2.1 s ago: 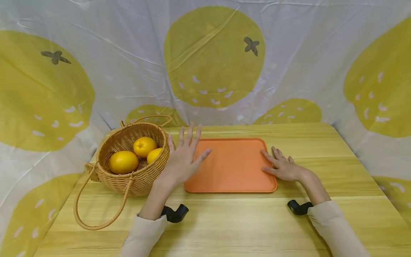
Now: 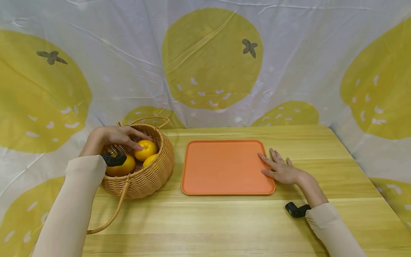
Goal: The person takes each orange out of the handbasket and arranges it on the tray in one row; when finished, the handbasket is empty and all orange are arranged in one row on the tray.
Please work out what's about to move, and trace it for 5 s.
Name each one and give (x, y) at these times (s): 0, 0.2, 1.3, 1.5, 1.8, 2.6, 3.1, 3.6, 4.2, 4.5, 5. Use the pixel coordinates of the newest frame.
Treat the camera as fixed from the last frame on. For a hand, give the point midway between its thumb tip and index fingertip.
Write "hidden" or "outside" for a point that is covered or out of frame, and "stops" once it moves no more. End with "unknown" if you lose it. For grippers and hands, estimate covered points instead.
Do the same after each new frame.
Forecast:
orange: (145, 150) (145, 151) (143, 154) (143, 155) (142, 148) (144, 120) (190, 125) (204, 142) (199, 150) (200, 150) (202, 151)
left hand: (143, 144) (143, 146) (141, 153) (142, 152) (141, 142) (142, 111) (189, 116) (201, 131) (197, 138) (198, 138) (201, 141)

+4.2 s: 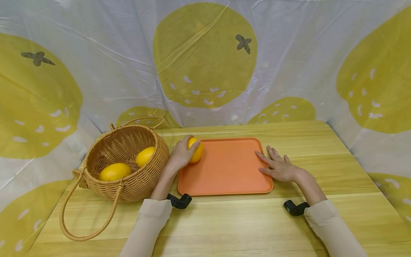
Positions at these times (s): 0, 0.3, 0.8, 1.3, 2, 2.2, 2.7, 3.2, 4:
left hand: (192, 138) (193, 137) (197, 141) (197, 140) (192, 138) (192, 137) (191, 137) (193, 129) (170, 34)

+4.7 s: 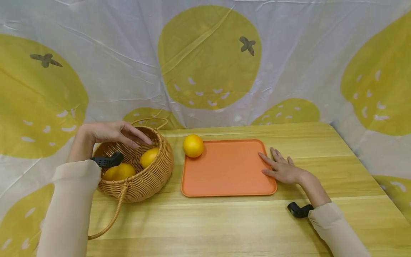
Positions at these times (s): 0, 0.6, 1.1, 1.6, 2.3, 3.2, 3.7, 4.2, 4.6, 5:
orange: (150, 157) (149, 158) (147, 157) (146, 156) (144, 155) (141, 157) (140, 157) (141, 158) (140, 158) (138, 153)
left hand: (139, 145) (147, 154) (142, 152) (145, 152) (143, 150) (142, 152) (142, 154) (142, 154) (141, 156) (141, 151)

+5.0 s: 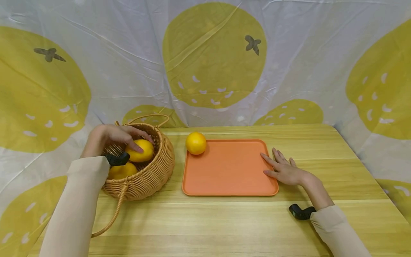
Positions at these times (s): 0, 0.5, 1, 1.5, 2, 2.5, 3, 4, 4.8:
orange: (140, 151) (133, 142) (154, 116) (217, 134) (227, 143) (228, 147) (228, 145) (222, 141) (221, 141)
left hand: (143, 148) (137, 136) (155, 105) (216, 124) (226, 135) (227, 138) (227, 142) (219, 137) (218, 136)

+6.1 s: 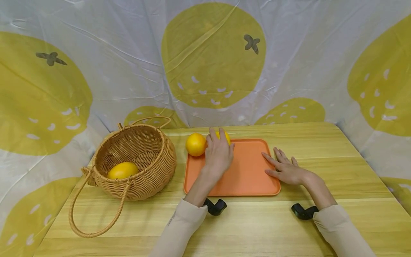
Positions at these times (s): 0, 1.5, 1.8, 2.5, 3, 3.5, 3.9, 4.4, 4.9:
orange: (123, 171) (123, 171) (123, 171) (123, 171) (127, 171) (131, 169) (138, 161) (140, 154) (139, 150)
left hand: (224, 135) (137, 133) (134, 149) (127, 166) (130, 170) (135, 165) (141, 156) (142, 149) (142, 145)

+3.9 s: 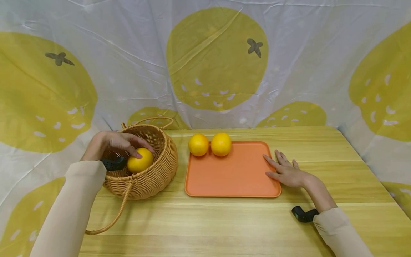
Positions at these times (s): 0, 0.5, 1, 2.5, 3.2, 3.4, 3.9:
orange: (140, 161) (142, 154) (142, 150) (242, 149) (247, 149) (246, 145) (247, 144)
left hand: (143, 156) (144, 149) (144, 144) (245, 142) stops

